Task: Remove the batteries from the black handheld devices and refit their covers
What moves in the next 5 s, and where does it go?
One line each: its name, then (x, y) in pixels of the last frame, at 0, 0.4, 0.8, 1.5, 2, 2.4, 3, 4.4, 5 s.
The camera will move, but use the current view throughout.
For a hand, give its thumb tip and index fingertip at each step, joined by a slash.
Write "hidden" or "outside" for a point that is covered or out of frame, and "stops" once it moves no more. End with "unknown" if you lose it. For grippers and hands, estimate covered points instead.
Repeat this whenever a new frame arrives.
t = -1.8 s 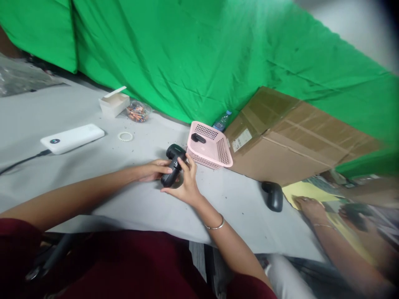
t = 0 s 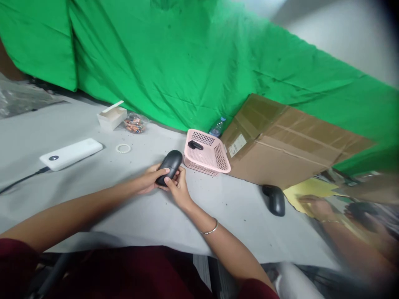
left hand: (171, 170)/(174, 166) (171, 178)/(174, 167) (174, 170)/(172, 164) (168, 174)/(173, 167) (165, 164)/(173, 165) (167, 166)/(173, 163) (167, 173)/(175, 170) stops
right hand: (166, 178)/(173, 168) (161, 182)/(176, 163) (160, 186)/(177, 164) (168, 183)/(171, 167) (170, 179)/(170, 171) (165, 186)/(175, 166) (164, 188)/(173, 170) (166, 185)/(173, 169) (167, 185)/(174, 169)

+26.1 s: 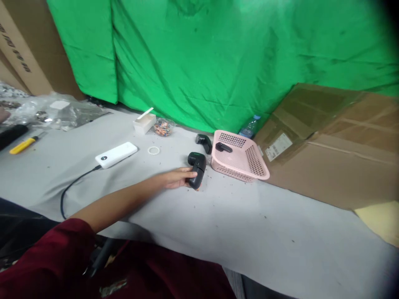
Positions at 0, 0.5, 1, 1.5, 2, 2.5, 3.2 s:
left hand: (197, 174)/(202, 173) (196, 173)/(200, 172) (191, 167)/(199, 165) (193, 176)/(202, 177) (196, 182)/(204, 179) (196, 179)/(203, 178) (197, 176)/(204, 175)

